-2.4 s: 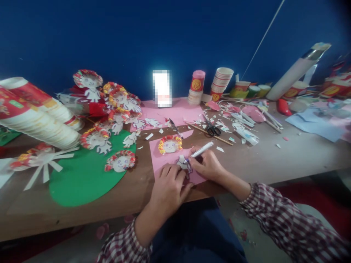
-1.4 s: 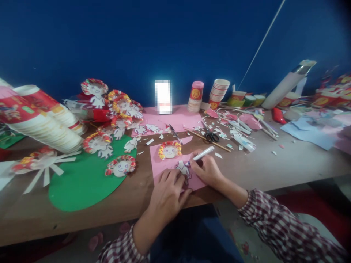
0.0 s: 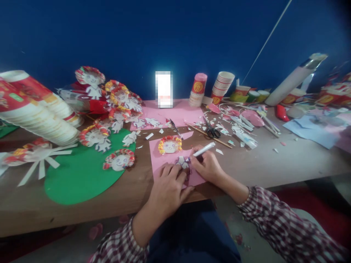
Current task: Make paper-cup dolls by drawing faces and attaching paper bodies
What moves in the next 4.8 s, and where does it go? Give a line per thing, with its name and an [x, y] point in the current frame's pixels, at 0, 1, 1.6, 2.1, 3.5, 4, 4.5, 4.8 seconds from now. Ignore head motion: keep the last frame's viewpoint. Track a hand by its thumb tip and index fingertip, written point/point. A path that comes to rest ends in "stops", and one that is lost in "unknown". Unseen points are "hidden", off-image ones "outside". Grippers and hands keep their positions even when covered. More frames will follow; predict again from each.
right hand: [192, 157]/[192, 159] [192, 158]/[193, 160] [191, 158]/[192, 160] [191, 159]/[192, 162] [191, 159]/[192, 160] [194, 154]/[192, 150] [187, 158]/[187, 157] [185, 158]/[186, 160]

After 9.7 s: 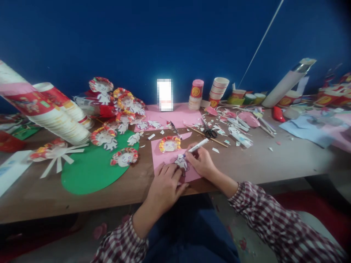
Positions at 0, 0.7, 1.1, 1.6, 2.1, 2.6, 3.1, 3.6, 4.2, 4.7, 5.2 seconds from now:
white marker pen: [197, 146] [203, 153] [209, 147] [204, 140] [191, 147] [190, 146] [195, 145] [198, 147] [196, 147] [191, 146] [191, 145]
left hand: [186, 184]/[183, 171] [177, 176]/[177, 169] [172, 165]/[167, 166] [175, 170]/[176, 167] stops
right hand: [186, 153]/[187, 153] [205, 149]/[195, 142] [213, 143]/[204, 137] [197, 149]/[195, 146] [183, 155]/[181, 154] [182, 155]/[180, 155] [185, 152]/[184, 153] [186, 151]/[184, 150] [187, 151]/[185, 149] [184, 155]/[183, 156] [184, 154]/[183, 155]

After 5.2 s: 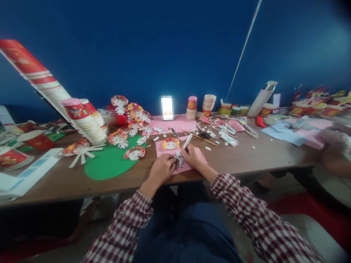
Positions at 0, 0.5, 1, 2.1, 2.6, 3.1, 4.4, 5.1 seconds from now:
left hand: [175, 163]/[178, 162] [175, 163]/[178, 162] [175, 162]/[175, 161] [170, 160]/[167, 159] [171, 161]/[170, 160] stops

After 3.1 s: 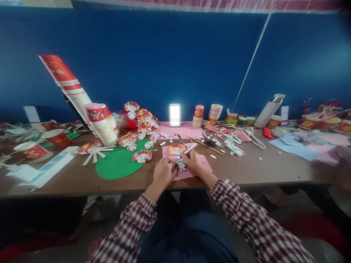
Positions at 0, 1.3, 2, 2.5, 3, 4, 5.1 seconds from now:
white marker pen: [190, 149] [188, 150] [193, 148] [205, 147] [211, 152] hidden hidden
left hand: [177, 167]/[176, 166] [177, 167]/[176, 166] [177, 167]/[176, 166] [176, 167]/[176, 165] [173, 163]/[175, 162] [170, 151]/[167, 147] [167, 149]/[172, 145]
right hand: [182, 154]/[183, 156] [181, 155]/[181, 157] [184, 150]/[184, 151] [202, 146]/[198, 142] [213, 149]/[206, 144] [223, 149]/[218, 148] [212, 154]/[207, 149]

